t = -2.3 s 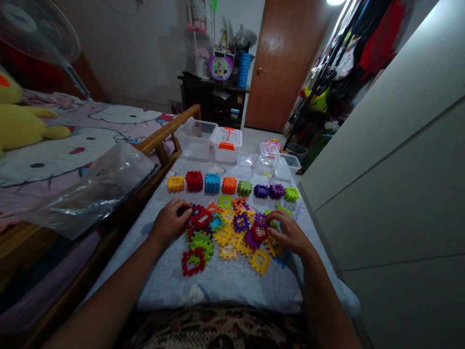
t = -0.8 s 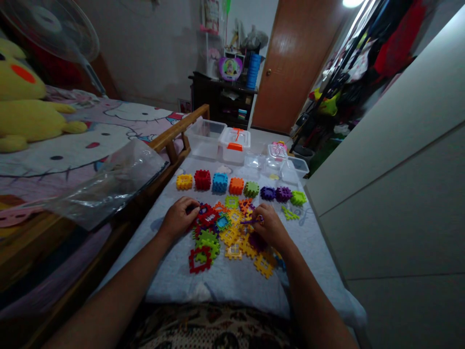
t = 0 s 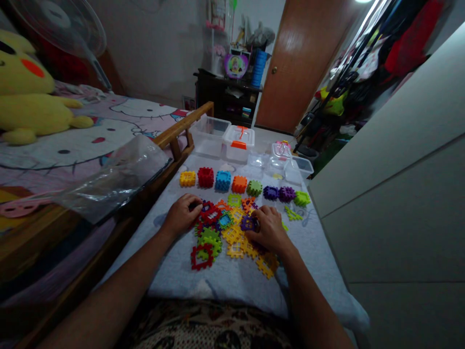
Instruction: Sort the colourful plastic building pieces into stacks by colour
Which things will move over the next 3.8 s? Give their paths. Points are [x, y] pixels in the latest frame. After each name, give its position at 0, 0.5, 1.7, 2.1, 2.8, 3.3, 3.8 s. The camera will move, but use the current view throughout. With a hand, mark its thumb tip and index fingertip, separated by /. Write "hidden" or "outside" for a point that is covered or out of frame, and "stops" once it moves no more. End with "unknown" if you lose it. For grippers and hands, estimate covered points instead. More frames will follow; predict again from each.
dark purple square piece: [250, 224] [248, 223] [270, 214] [271, 213] [270, 221] [278, 191] [271, 190]
right hand: [248, 231]/[252, 219] [246, 230]/[248, 217] [270, 222]/[268, 205] [270, 222]/[270, 203] [271, 232]/[265, 213] [277, 199]/[275, 185] [272, 198]/[270, 181]

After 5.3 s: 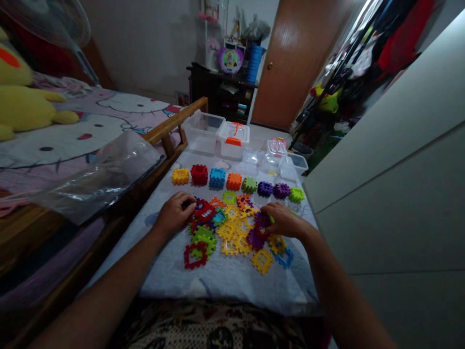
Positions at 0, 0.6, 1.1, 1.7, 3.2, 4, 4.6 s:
purple square piece: [256, 238] [256, 238] [257, 232] [261, 224] [264, 210] [282, 190] [281, 188]
right hand: [267, 232]/[261, 216] [262, 237]/[262, 223] [258, 240]/[258, 242] [268, 224]/[268, 214] [263, 219]/[264, 209] [282, 199]/[280, 187] [284, 195]/[280, 182]

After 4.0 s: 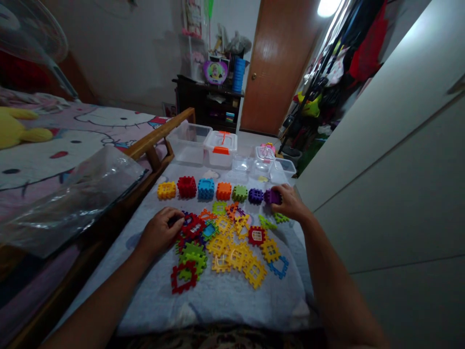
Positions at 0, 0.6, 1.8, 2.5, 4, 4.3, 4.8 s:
purple open-frame piece: [239, 212] [239, 212] [239, 212] hidden [233, 212] [233, 214] [227, 217]
right hand: [273, 205]/[270, 193] [276, 201]/[270, 188] [272, 193]/[270, 184] [233, 223]/[230, 218] [237, 215]/[236, 216] [237, 220]/[235, 221] [229, 224]/[225, 218]

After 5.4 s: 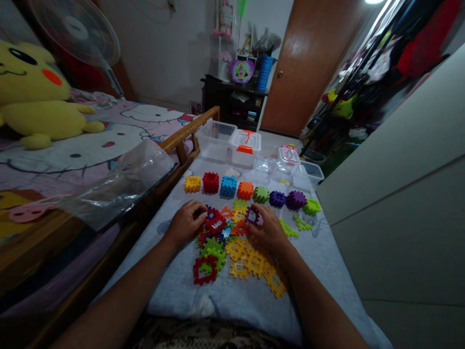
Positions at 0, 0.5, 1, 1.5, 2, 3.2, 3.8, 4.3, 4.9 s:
purple open-frame piece: [254, 216] [300, 196] [297, 197] stops
yellow square piece: hidden [260, 234] [260, 234] [260, 234] [260, 234] [257, 231] [262, 232] [263, 225] [262, 223]
right hand: [250, 223]/[248, 207] [301, 202]/[298, 184] [302, 202]/[297, 187] [283, 222]/[279, 218] [272, 234]/[267, 228] [265, 226]/[262, 217] [266, 231]/[264, 228] [265, 226]/[267, 228] [264, 231]/[261, 217]

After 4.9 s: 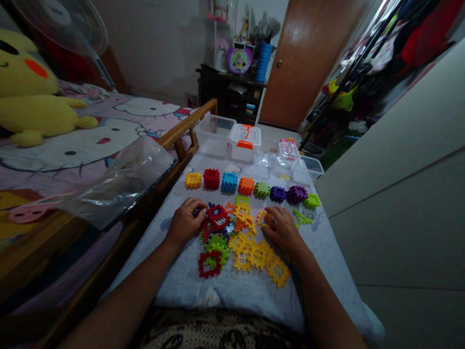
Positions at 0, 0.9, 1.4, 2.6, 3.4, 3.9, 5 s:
yellow square piece: [263, 218] [260, 215] [259, 214] [265, 217] [239, 220] stops
yellow window square piece: [242, 211] [241, 212] [257, 215] [264, 219] [239, 222] stops
left hand: [205, 209]/[208, 209] [205, 209]/[207, 209] [205, 208]/[207, 209] [205, 208]/[207, 209] [208, 211]/[210, 209] [232, 233]/[241, 214] [235, 228]/[242, 210]
right hand: [265, 225]/[263, 212] [250, 211]/[246, 207] [262, 210]/[259, 211] [268, 224]/[263, 206] [241, 232]/[235, 205] [236, 233]/[237, 202] [245, 227]/[239, 210]

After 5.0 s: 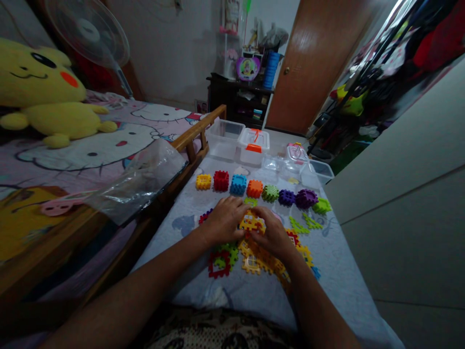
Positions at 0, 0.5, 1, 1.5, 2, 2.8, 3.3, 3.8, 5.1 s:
yellow square piece: [251, 224] [203, 180] stops
yellow window square piece: [251, 226] [203, 182] stops
yellow square piece: [254, 228] [254, 228] [254, 228] [254, 228] [254, 228] [254, 228] [262, 215] [262, 221] [268, 223]
left hand: [245, 229]/[251, 212] [204, 193]/[206, 177] [204, 186]/[203, 175] unknown
right hand: [254, 229]/[249, 212] [261, 224]/[259, 204] [263, 223]/[259, 207] [262, 223]/[258, 209] [270, 217]/[266, 207] [265, 226]/[260, 219] [268, 220]/[264, 219] [265, 225]/[263, 223] [273, 247]/[269, 239]

